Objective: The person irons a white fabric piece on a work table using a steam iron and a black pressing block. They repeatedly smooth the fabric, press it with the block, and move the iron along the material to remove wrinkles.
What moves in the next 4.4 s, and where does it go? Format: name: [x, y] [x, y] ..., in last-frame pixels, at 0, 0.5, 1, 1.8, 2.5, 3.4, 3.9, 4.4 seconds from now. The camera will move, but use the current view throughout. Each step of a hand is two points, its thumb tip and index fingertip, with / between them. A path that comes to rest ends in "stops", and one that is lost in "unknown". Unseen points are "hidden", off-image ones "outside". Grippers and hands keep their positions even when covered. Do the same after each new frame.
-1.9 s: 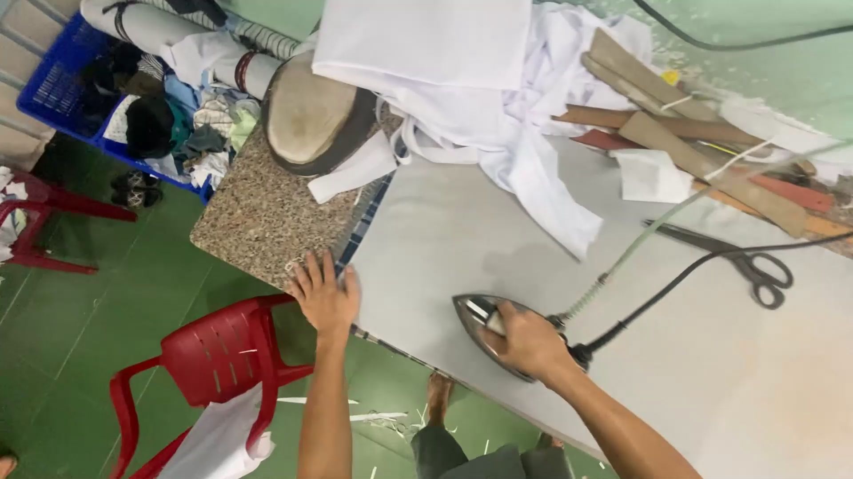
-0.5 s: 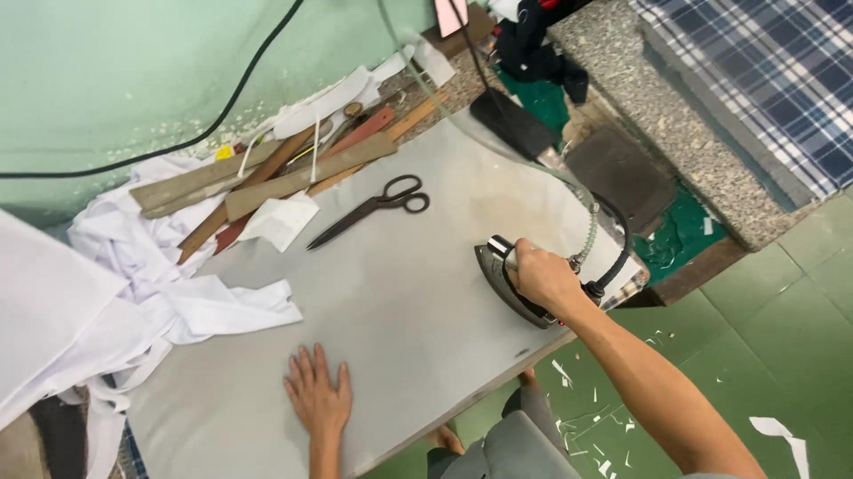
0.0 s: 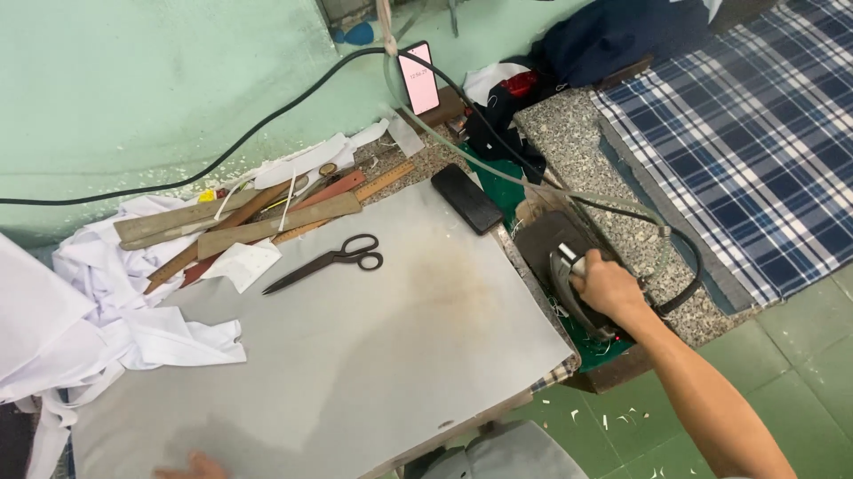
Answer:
steam iron: [581, 290] [566, 261] [568, 258] hidden hidden hidden [564, 261] [564, 261]
white fabric piece with long strip: [127, 273] [127, 273] [127, 273] [127, 273] [127, 273] [80, 259] [405, 364] [226, 389]
white cloth with blue marking: [93, 353] [93, 353] [93, 353] [100, 359] [58, 383] [46, 386] [56, 383] [56, 383]
long tan fabric weight: [180, 221] [180, 221] [180, 221] [180, 221] [183, 216] [223, 262] stops
left hand: [220, 449]/[187, 443] [460, 327]/[443, 301] [266, 407]/[240, 394] [134, 361]/[137, 355] [154, 354]/[109, 347] [136, 375]/[94, 369] [145, 377]/[105, 367] [181, 407]/[177, 394]
right hand: [571, 281]/[589, 268] [553, 240]/[576, 229] [557, 232]/[585, 211] [295, 344]/[297, 318] [183, 224]/[173, 212] [181, 251]/[150, 243] [474, 340]/[458, 304] [351, 408]/[339, 396]

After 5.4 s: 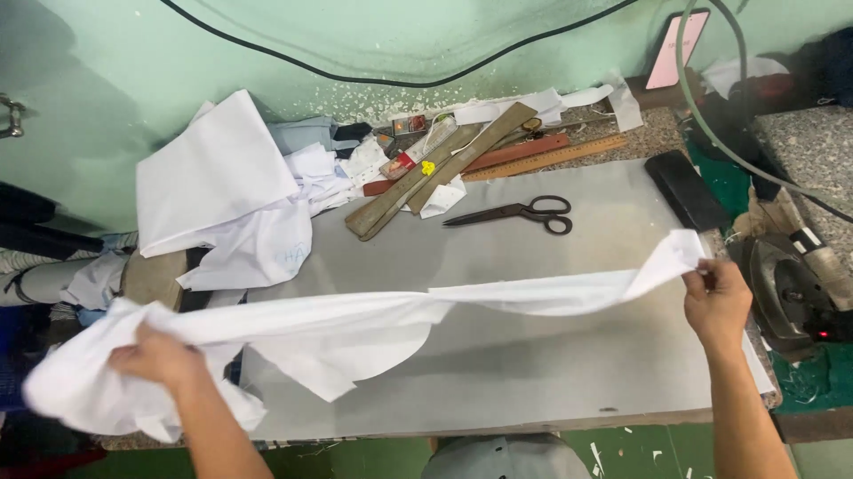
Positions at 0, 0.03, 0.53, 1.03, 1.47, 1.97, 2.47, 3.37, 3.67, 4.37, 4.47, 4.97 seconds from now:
white fabric piece with long strip: [307, 333] [323, 333] [365, 325] [364, 327] [363, 325] [367, 321] [271, 462] [347, 358] [319, 377] [318, 369] stops
left hand: [141, 323]/[115, 331] [174, 308]/[156, 311] [440, 370]/[422, 333] [388, 387]/[379, 357] [439, 392]/[424, 362] [374, 382]/[380, 364] [153, 411]/[155, 421] [394, 344]/[372, 324] [349, 368]/[316, 351] [453, 432]/[448, 403] [434, 427]/[429, 399] [359, 345]/[345, 322]
right hand: [690, 271]/[701, 264] [694, 279]/[701, 271] [642, 333]/[624, 304] [780, 343]/[784, 325] [643, 352]/[631, 337] [665, 284]/[660, 278] [614, 383]/[608, 394] [578, 325]/[591, 302] [563, 353]/[574, 323] [567, 344]/[574, 317] [567, 344]/[574, 317] [582, 359]/[600, 330]

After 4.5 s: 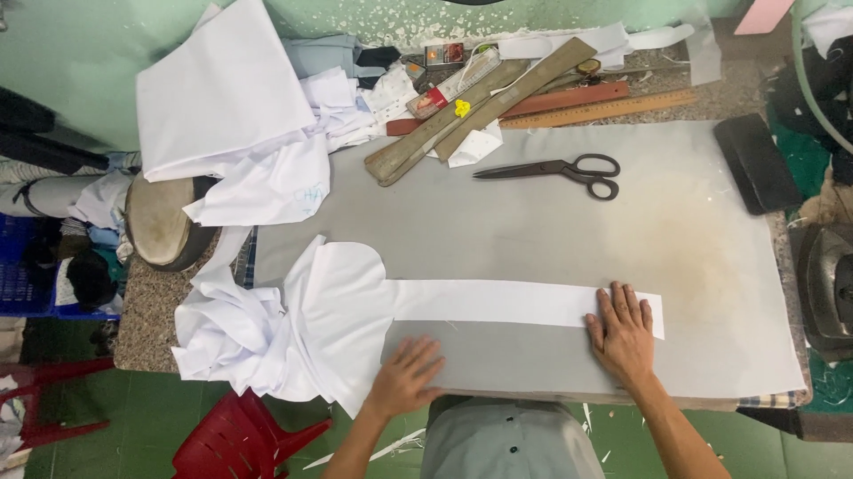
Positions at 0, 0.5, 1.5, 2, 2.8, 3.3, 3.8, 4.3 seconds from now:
steam iron: [829, 286] [829, 286] [839, 282] [840, 285] [838, 287] outside [703, 328] [466, 309]
black pressing block: [757, 164] [757, 164] [757, 164] [765, 146] [566, 249] [546, 245] [412, 223] [399, 217]
left hand: [441, 383]/[438, 356] [370, 293]/[357, 268] [779, 373]/[751, 328] [798, 174]/[741, 141] [801, 251]/[787, 217] [562, 277]/[561, 244] [413, 260]/[413, 235] [358, 334]/[334, 314]
right hand: [589, 317]/[601, 290] [602, 334]/[626, 306] outside outside outside outside [702, 316]/[740, 300] [454, 314]/[459, 288]

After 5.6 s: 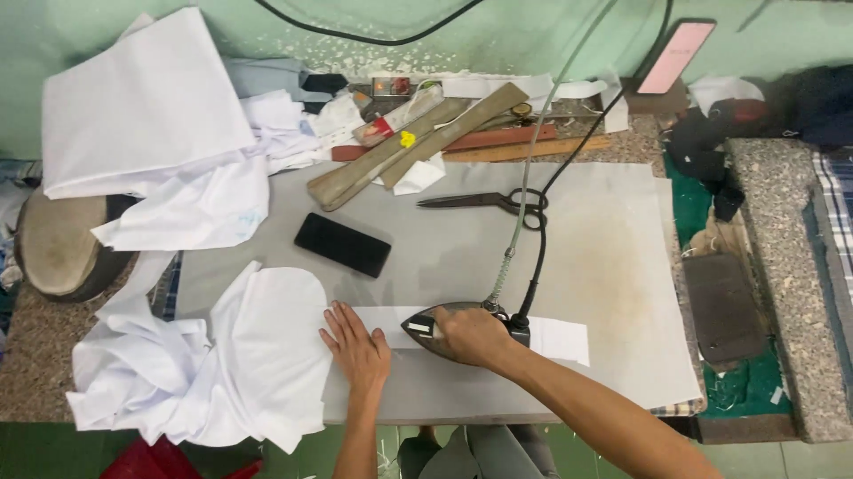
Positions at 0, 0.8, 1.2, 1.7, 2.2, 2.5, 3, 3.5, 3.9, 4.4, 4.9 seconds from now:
steam iron: [456, 333] [562, 338] [561, 342] [560, 339] [575, 351] [569, 350] [494, 343] [498, 338] [493, 337] [435, 329] [381, 335]
black pressing block: [343, 245] [343, 245] [343, 245] [359, 242] [406, 411] [537, 442] [603, 333] [601, 332] [582, 334] stops
left hand: [377, 327]/[345, 307] [389, 317]/[355, 306] [374, 307]/[344, 294] [374, 260]/[383, 221] [384, 445]/[382, 396] [564, 456]/[531, 438] [621, 337]/[626, 327] [615, 360]/[590, 345] [609, 369]/[593, 365] [574, 337]/[566, 342] [517, 305]/[521, 313]
right hand: [440, 335]/[448, 324] [557, 347]/[553, 326] [557, 346]/[554, 323] [554, 349]/[556, 330] [559, 349]/[545, 320] [544, 346]/[555, 333] [476, 341]/[485, 324] [473, 339]/[476, 318] [472, 344]/[480, 318] [418, 329]/[425, 313] [364, 335]/[373, 317]

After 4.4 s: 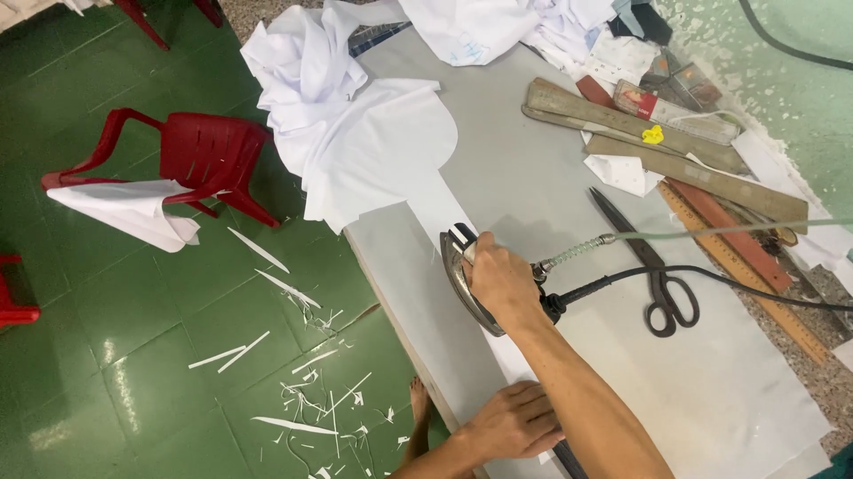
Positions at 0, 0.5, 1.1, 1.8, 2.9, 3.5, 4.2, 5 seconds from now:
steam iron: [476, 277] [441, 226] [431, 209] [429, 209] [410, 175] [403, 151] [403, 151] [404, 161]
left hand: [565, 425]/[552, 420] [550, 350]/[545, 358] [549, 338]/[541, 343] [402, 221]/[376, 193] [378, 222]/[361, 201] stops
right hand: [466, 260]/[485, 258] [432, 210]/[452, 209] [419, 191]/[437, 190] [410, 186]/[433, 180] [387, 153]/[413, 160] [373, 136]/[398, 139] [375, 137]/[398, 141] [377, 138]/[403, 145]

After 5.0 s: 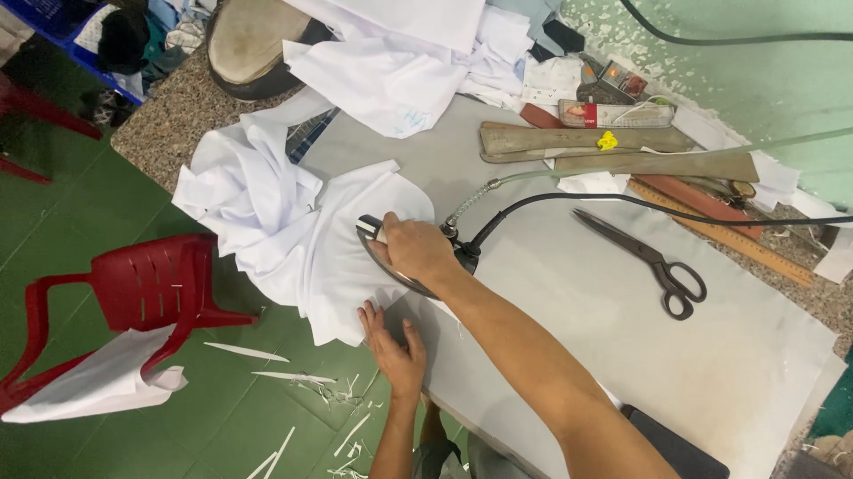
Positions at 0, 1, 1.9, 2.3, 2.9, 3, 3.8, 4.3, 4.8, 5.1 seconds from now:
steam iron: [407, 255] [600, 410] [420, 272] [386, 233] [608, 408] [631, 430] outside outside outside hidden
black pressing block: [677, 446] [701, 469] [387, 346] [253, 294] [461, 292] [482, 315] [650, 413] [682, 364] stops
left hand: [403, 324]/[381, 310] outside/[714, 459] unknown
right hand: [372, 245]/[398, 238] [547, 371]/[566, 363] [396, 247]/[419, 246] [353, 211]/[382, 218] [611, 353]/[610, 379] [635, 376]/[634, 403] outside outside [592, 347]/[615, 330] [503, 274]/[520, 254]

